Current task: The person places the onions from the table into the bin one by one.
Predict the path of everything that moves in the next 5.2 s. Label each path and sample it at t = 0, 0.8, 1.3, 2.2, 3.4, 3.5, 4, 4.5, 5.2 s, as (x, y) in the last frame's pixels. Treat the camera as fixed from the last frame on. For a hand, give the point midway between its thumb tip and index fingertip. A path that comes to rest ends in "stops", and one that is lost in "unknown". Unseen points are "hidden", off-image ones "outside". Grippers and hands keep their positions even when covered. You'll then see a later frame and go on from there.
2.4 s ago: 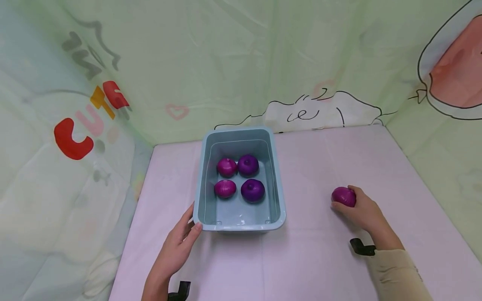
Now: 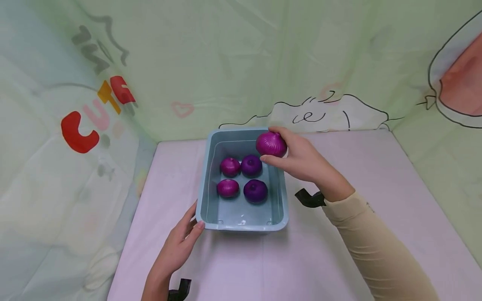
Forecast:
magenta onion: (271, 145) (229, 162) (222, 175) (220, 198) (219, 210) (219, 210) (221, 213) stops
right hand: (276, 142) (235, 161) (229, 175) (229, 199) (228, 215) (228, 215) (230, 217) stops

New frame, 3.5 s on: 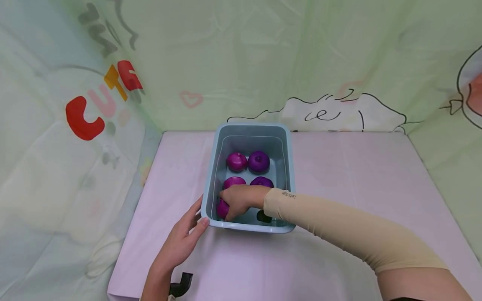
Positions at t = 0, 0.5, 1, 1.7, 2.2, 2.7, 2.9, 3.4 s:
magenta onion: (225, 208) (226, 211) (227, 211) (227, 212) (230, 213) (243, 216) (248, 218) (248, 218)
right hand: (233, 213) (235, 215) (236, 216) (238, 216) (240, 217) (240, 215) (237, 213) (231, 203)

